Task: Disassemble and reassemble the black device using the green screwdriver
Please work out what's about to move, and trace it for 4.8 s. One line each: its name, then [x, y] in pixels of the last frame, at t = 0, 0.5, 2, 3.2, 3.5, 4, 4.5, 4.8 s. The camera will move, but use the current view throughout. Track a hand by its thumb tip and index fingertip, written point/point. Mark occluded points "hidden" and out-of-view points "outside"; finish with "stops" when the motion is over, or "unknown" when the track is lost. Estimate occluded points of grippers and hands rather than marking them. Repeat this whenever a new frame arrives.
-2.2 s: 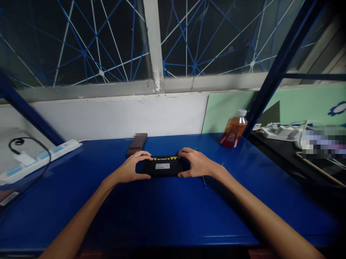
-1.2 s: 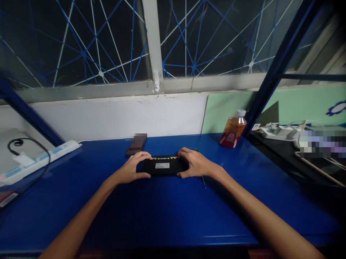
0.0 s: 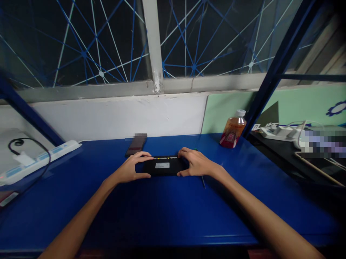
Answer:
left hand: [149, 175]/[155, 160] [153, 176]/[157, 157] [160, 175]/[162, 157] [164, 177]/[164, 162] [163, 178]/[163, 163] [163, 178]/[164, 162] [161, 176]/[164, 162] [164, 177]/[165, 163]
right hand: [179, 175]/[179, 159] [180, 176]/[179, 159] [179, 175]/[177, 159] [175, 177]/[171, 159] stops

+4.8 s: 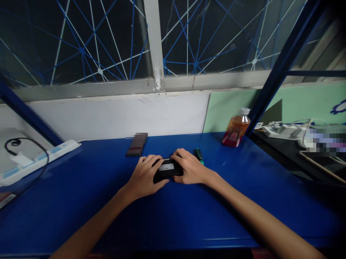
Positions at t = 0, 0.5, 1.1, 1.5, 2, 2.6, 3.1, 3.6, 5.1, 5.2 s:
left hand: [166, 178]/[167, 163] [168, 179]/[166, 162] [167, 175]/[167, 161] [168, 175]/[167, 160] [165, 174]/[166, 161] [163, 175]/[166, 163] [164, 175]/[166, 163] [164, 177]/[162, 158] [163, 183]/[163, 161] [163, 183]/[163, 161]
right hand: [175, 178]/[171, 161] [178, 177]/[171, 160] [171, 175]/[170, 159] [171, 176]/[171, 158] [170, 176]/[173, 159] [168, 178]/[173, 160] [168, 179]/[173, 161] [170, 177]/[173, 160] [171, 184]/[174, 164] [172, 184]/[175, 163]

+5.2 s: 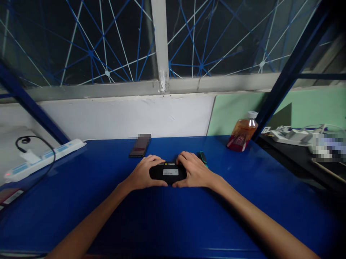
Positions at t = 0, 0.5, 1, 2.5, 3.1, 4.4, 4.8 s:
black box-shaped device with white label: [169, 173] [169, 172] [169, 170] [167, 169] [166, 170] [158, 161] [157, 160]
green and black screwdriver: [206, 165] [206, 165] [206, 165] [207, 151] [205, 149] [208, 143] [209, 161]
left hand: [166, 186]/[166, 162] [166, 183]/[166, 163] [166, 181]/[166, 163] [187, 184]/[187, 162] [187, 186]/[183, 162] [153, 136]/[167, 147] [150, 135]/[166, 145]
right hand: [175, 187]/[178, 166] [174, 184]/[176, 164] [175, 186]/[177, 160] [202, 139]/[203, 136] [202, 142]/[207, 132] [210, 133]/[214, 123] [201, 146]/[205, 147]

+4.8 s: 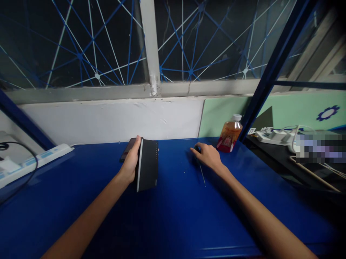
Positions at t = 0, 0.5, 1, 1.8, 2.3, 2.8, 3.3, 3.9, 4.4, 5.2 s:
black box-shaped device with white label: [148, 164] [150, 167] [153, 176] [155, 183] [154, 180] [159, 183] [159, 184] [161, 184] [160, 183] [160, 174]
left hand: [140, 139]/[157, 148] [141, 142]/[158, 154] [158, 153]/[149, 165] [156, 166]/[156, 161] [157, 174]/[160, 156] [158, 171]/[162, 158] [159, 171]/[163, 159] [158, 169]/[163, 160] [158, 169]/[159, 158] [156, 172]/[161, 160]
right hand: [192, 148]/[196, 149] [191, 150]/[198, 151] [191, 151]/[198, 153] [159, 214]/[158, 162] [154, 208]/[156, 158] [160, 210]/[156, 168] [160, 211]/[158, 171] [165, 211]/[159, 168] [164, 212]/[157, 166] [160, 196]/[166, 169]

